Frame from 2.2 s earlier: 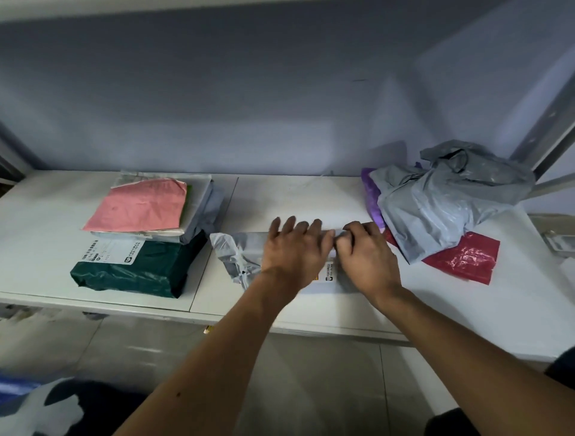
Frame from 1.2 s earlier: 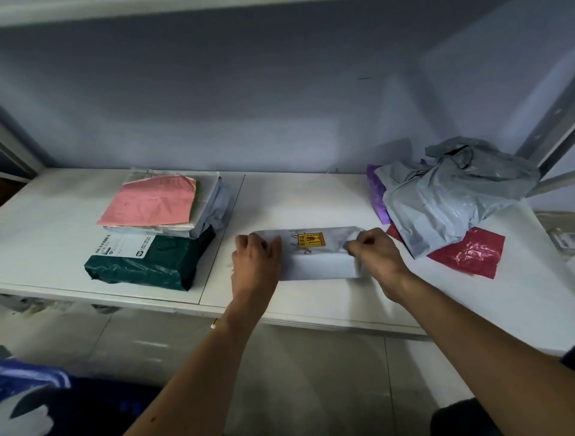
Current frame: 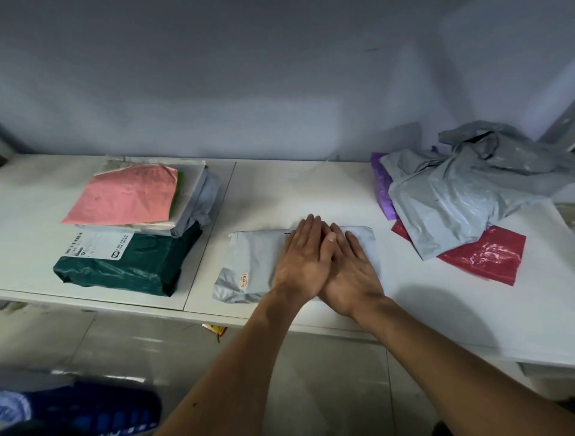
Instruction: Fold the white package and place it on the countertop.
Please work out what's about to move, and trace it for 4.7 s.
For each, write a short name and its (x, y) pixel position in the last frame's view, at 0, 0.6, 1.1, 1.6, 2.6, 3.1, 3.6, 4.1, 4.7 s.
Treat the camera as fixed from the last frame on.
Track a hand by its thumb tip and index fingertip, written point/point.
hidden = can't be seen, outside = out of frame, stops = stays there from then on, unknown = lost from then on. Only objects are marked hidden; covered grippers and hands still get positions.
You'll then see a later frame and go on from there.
white package with yellow sticker: (296, 263) (299, 263) (304, 264) (307, 266) (310, 249) (307, 246) (317, 245) (313, 249) (313, 248)
left hand: (332, 236)/(322, 218) (295, 249)/(280, 221) (286, 245)/(254, 222) (282, 248)/(246, 229) (238, 206)/(270, 225) (263, 216)/(265, 231) (261, 228)/(263, 238) (254, 213)/(266, 232) (241, 225)/(252, 227)
right hand: (310, 268)/(312, 227) (309, 248)/(315, 238) (334, 236)/(352, 214) (342, 239)/(364, 221) (360, 216)/(360, 204) (354, 214)/(362, 207) (268, 230)/(269, 212) (348, 203)/(344, 214) (359, 215)/(349, 224)

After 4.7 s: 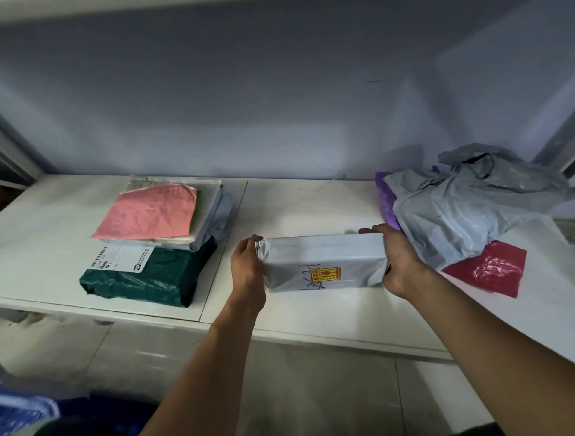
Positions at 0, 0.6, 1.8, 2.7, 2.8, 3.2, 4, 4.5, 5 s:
white package with yellow sticker: (323, 262) (309, 239) (166, 202) (136, 204) stops
soft grey-white mailer bag: (467, 202) (467, 202) (467, 202) (467, 202) (467, 202) (467, 202) (401, 219) (330, 214) (334, 249)
left hand: (256, 239)/(266, 242) (253, 235)/(251, 227) (109, 204)/(106, 195) (203, 178)/(205, 179) (242, 184)/(240, 184) (367, 191)/(369, 206) (409, 199)/(400, 213) (314, 196)/(319, 209) (306, 237)/(294, 218)
right hand: (367, 230)/(357, 238) (355, 220)/(350, 218) (179, 197)/(206, 172) (257, 182)/(279, 181) (288, 186)/(306, 183) (404, 195)/(400, 200) (471, 195)/(472, 185) (364, 170)/(361, 179) (363, 226)/(363, 226)

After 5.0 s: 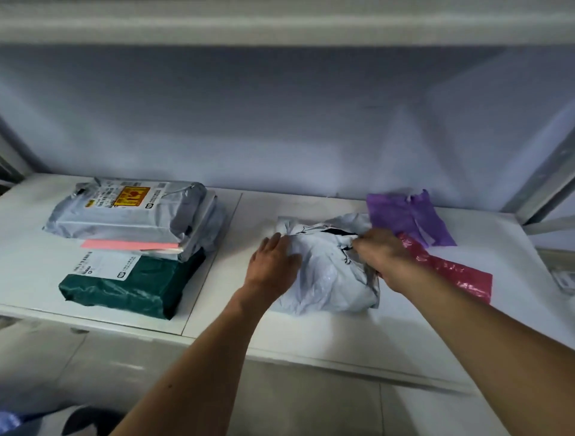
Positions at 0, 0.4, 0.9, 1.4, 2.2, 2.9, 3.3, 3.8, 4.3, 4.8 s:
soft grey-white mailer bag: (325, 265) (319, 265) (304, 271) (296, 273) (302, 272) (293, 262) (294, 261) (290, 263) stops
left hand: (297, 254)/(287, 233) (313, 277)/(304, 245) (302, 290)/(285, 260) (273, 284)/(272, 262) (289, 284)/(280, 262) (299, 298)/(293, 271) (302, 319)/(293, 269) (283, 315)/(286, 283) (283, 297)/(289, 277) (285, 304)/(287, 285)
right hand: (354, 246)/(355, 245) (295, 259)/(287, 242) (311, 283)/(317, 261) (312, 276)/(311, 259) (310, 277)/(313, 249) (301, 310)/(296, 268) (298, 326)/(295, 266) (303, 315)/(294, 275) (304, 304)/(292, 274) (305, 301)/(300, 283)

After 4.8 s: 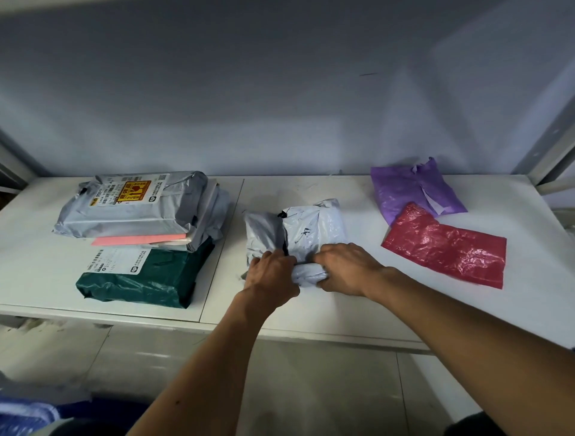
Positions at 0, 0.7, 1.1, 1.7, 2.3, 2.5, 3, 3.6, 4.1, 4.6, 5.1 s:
soft grey-white mailer bag: (296, 245) (300, 251) (303, 251) (295, 254) (292, 255) (294, 256) (297, 265) (306, 280) (306, 282) (309, 277) (311, 277)
left hand: (295, 285)/(296, 266) (300, 290)/(299, 253) (303, 268)/(304, 254) (295, 264)/(292, 240) (292, 265)/(267, 239) (289, 267)/(276, 242) (290, 312)/(285, 265) (294, 295)/(293, 283) (287, 268)/(271, 269) (283, 256)/(267, 236) (303, 269)/(295, 240)
right hand: (316, 280)/(308, 263) (314, 282)/(317, 266) (313, 279)/(312, 258) (305, 267)/(308, 252) (307, 265)/(312, 234) (313, 264)/(317, 235) (324, 303)/(316, 265) (325, 285)/(322, 272) (323, 260)/(319, 249) (322, 250)/(324, 239) (299, 256)/(301, 238)

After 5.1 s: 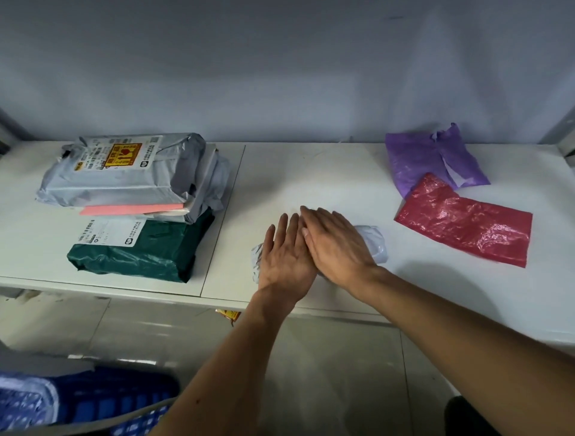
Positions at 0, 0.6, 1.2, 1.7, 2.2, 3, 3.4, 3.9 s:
soft grey-white mailer bag: (319, 252) (318, 250) (319, 256) (316, 255) (311, 258) (317, 260) (300, 249) (175, 232)
left hand: (310, 243)/(301, 212) (311, 237)/(297, 213) (294, 252)/(274, 225) (269, 236)/(256, 219) (258, 230)/(261, 221) (259, 273)/(261, 281) (242, 264)/(237, 256) (101, 240)/(94, 241)
right hand: (306, 230)/(308, 211) (310, 230)/(312, 207) (348, 241)/(355, 214) (367, 215)/(366, 206) (360, 221)/(360, 210) (357, 250)/(365, 252) (337, 242)/(347, 237) (204, 226)/(224, 225)

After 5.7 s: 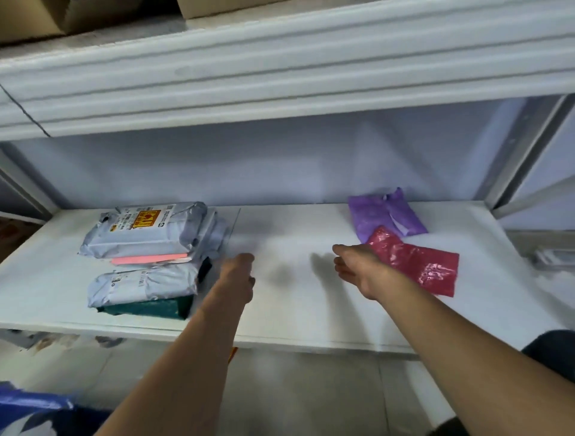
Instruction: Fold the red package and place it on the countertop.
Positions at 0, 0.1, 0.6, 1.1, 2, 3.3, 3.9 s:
red plastic package: (415, 262) (415, 262) (392, 261) (346, 261) (294, 287) (308, 295) (308, 297)
left hand: (252, 259)/(248, 259) (272, 256)/(266, 258) (366, 254)/(364, 255) (321, 261)/(325, 254) (268, 252)/(271, 274) (302, 288)/(301, 264) (301, 287)/(301, 265)
right hand: (333, 250)/(335, 255) (348, 254)/(350, 256) (433, 257)/(443, 256) (383, 257)/(389, 250) (318, 268)/(322, 264) (306, 282)/(311, 273) (304, 282)/(311, 266)

